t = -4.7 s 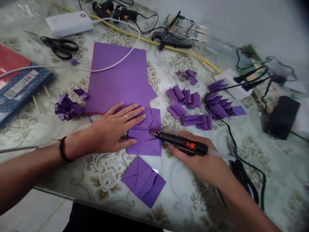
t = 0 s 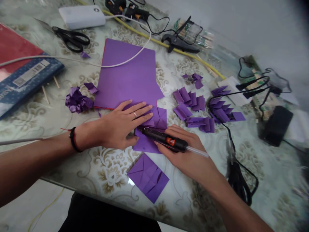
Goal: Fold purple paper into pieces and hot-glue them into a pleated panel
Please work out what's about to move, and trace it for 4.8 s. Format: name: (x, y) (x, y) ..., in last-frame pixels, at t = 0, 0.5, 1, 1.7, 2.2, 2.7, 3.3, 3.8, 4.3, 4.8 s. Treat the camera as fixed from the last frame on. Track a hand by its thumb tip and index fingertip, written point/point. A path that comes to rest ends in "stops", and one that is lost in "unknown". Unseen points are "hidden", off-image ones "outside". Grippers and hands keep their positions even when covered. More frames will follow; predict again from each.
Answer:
black and orange hot glue gun: (167, 140) (168, 142) (172, 147) (171, 152) (170, 161) (174, 164) (184, 167) (187, 166) (197, 169) (202, 172)
right hand: (157, 139)/(164, 147) (158, 142)/(165, 151) (161, 145)/(170, 155) (161, 150)/(170, 160) (162, 158)/(173, 168) (165, 160)/(177, 172) (171, 162)/(178, 171) (173, 162)/(185, 172) (183, 164)/(195, 177) (187, 167)/(195, 176)

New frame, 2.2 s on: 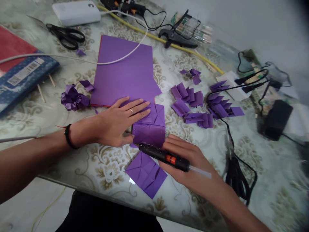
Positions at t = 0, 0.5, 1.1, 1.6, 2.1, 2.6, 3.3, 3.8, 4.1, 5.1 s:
black and orange hot glue gun: (167, 157) (171, 160) (180, 162) (183, 162) (194, 164) (198, 167) (195, 163) (192, 153) (238, 139) (223, 142)
folded purple paper rectangle: (146, 173) (146, 173) (146, 173) (146, 173) (146, 173) (146, 173) (146, 173) (146, 173) (146, 173) (151, 186)
left hand: (132, 134)/(149, 113) (133, 135)/(150, 113) (133, 135)/(149, 112) (133, 135)/(150, 112) (132, 134)/(149, 112) (132, 134)/(149, 112) (132, 134)/(150, 112) (132, 133)/(148, 112) (132, 133)/(150, 110) (142, 193)/(157, 182)
right hand: (159, 154)/(169, 164) (162, 156)/(173, 168) (168, 158)/(175, 166) (170, 158)/(182, 167) (180, 160)/(192, 172) (184, 163)/(192, 172) (181, 158)/(191, 169) (175, 151)/(187, 158) (230, 144)/(217, 143) (153, 203)/(159, 184)

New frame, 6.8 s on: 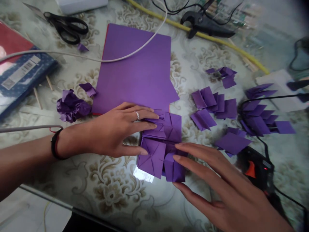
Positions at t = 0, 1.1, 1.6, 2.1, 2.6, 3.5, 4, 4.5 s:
folded purple paper rectangle: (162, 161) (161, 157) (161, 155) (159, 154) (158, 154) stops
left hand: (146, 151)/(159, 133) (147, 151)/(159, 128) (148, 147)/(167, 132) (147, 156)/(164, 130) (147, 153)/(163, 132) (149, 157)/(166, 132) (150, 162)/(165, 130) (149, 160)/(176, 145)
right hand: (181, 177)/(170, 160) (176, 172)/(166, 159) (173, 168)/(168, 153) (168, 170)/(163, 156) (153, 164)/(150, 159) (173, 168)/(169, 158) (176, 169)/(169, 158) (175, 173)/(167, 156)

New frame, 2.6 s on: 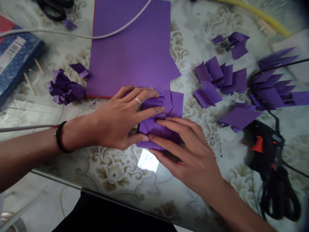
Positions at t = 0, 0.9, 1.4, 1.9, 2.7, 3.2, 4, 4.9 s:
pleated purple paper panel: (161, 116) (162, 118) (162, 117) (159, 116) (160, 113) (160, 114) (160, 116) (169, 124)
folded purple paper rectangle: (158, 134) (160, 134) (160, 133) (158, 134) (161, 133) (159, 132) (156, 134) (162, 140)
left hand: (147, 134)/(163, 112) (149, 137)/(166, 111) (151, 142)/(165, 108) (149, 141)/(176, 122) (150, 138)/(172, 131) (138, 153)/(167, 147) (125, 157)/(162, 154) (168, 114)/(145, 82)
right hand: (154, 144)/(150, 139) (174, 147)/(170, 137) (177, 147)/(170, 137) (177, 152)/(168, 136) (179, 146)/(171, 135) (196, 156)/(173, 145) (168, 150)/(158, 131) (187, 128)/(197, 103)

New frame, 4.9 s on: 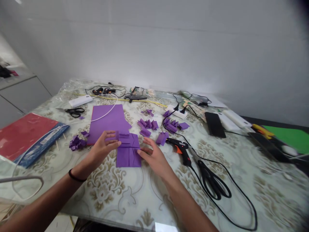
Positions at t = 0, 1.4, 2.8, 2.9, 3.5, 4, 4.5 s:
pleated purple paper panel: (128, 148) (137, 149) (134, 159) (134, 157) (135, 164) (138, 164) (132, 146)
folded purple paper rectangle: (128, 158) (133, 161) (124, 168) (125, 165) (127, 170) (134, 166) (127, 158)
left hand: (122, 142)/(116, 133) (127, 144)/(126, 152) (126, 147)/(122, 155) (126, 147)/(124, 156) (132, 163)/(133, 166) (126, 158)/(129, 160) (125, 143)/(125, 152)
right hand: (138, 149)/(141, 138) (143, 146)/(141, 148) (144, 149)/(143, 149) (143, 150)/(144, 151) (140, 158)/(143, 162) (141, 164)/(142, 163) (144, 151)/(143, 147)

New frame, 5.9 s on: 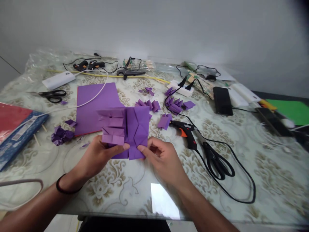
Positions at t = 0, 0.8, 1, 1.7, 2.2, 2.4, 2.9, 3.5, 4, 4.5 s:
pleated purple paper panel: (126, 131) (133, 131) (134, 129) (144, 125) (143, 131) (147, 137) (152, 137) (137, 146) (132, 152) (130, 154)
folded purple paper rectangle: (128, 151) (133, 140) (135, 138) (144, 132) (143, 140) (146, 148) (149, 149) (137, 163) (132, 169) (132, 172)
left hand: (128, 146)/(123, 151) (131, 146)/(131, 147) (132, 146)/(134, 144) (128, 147)/(122, 154) (125, 141)/(119, 152) (127, 145)/(119, 157) (108, 121)/(102, 144) (126, 142)/(123, 147) (133, 152)/(135, 153) (124, 140)/(129, 138)
right hand: (137, 145)/(148, 156) (134, 149)/(137, 155) (134, 146)/(138, 155) (143, 142)/(146, 151) (144, 150)/(138, 144) (147, 140)/(138, 138) (146, 147)/(139, 138) (146, 140)/(138, 146) unknown

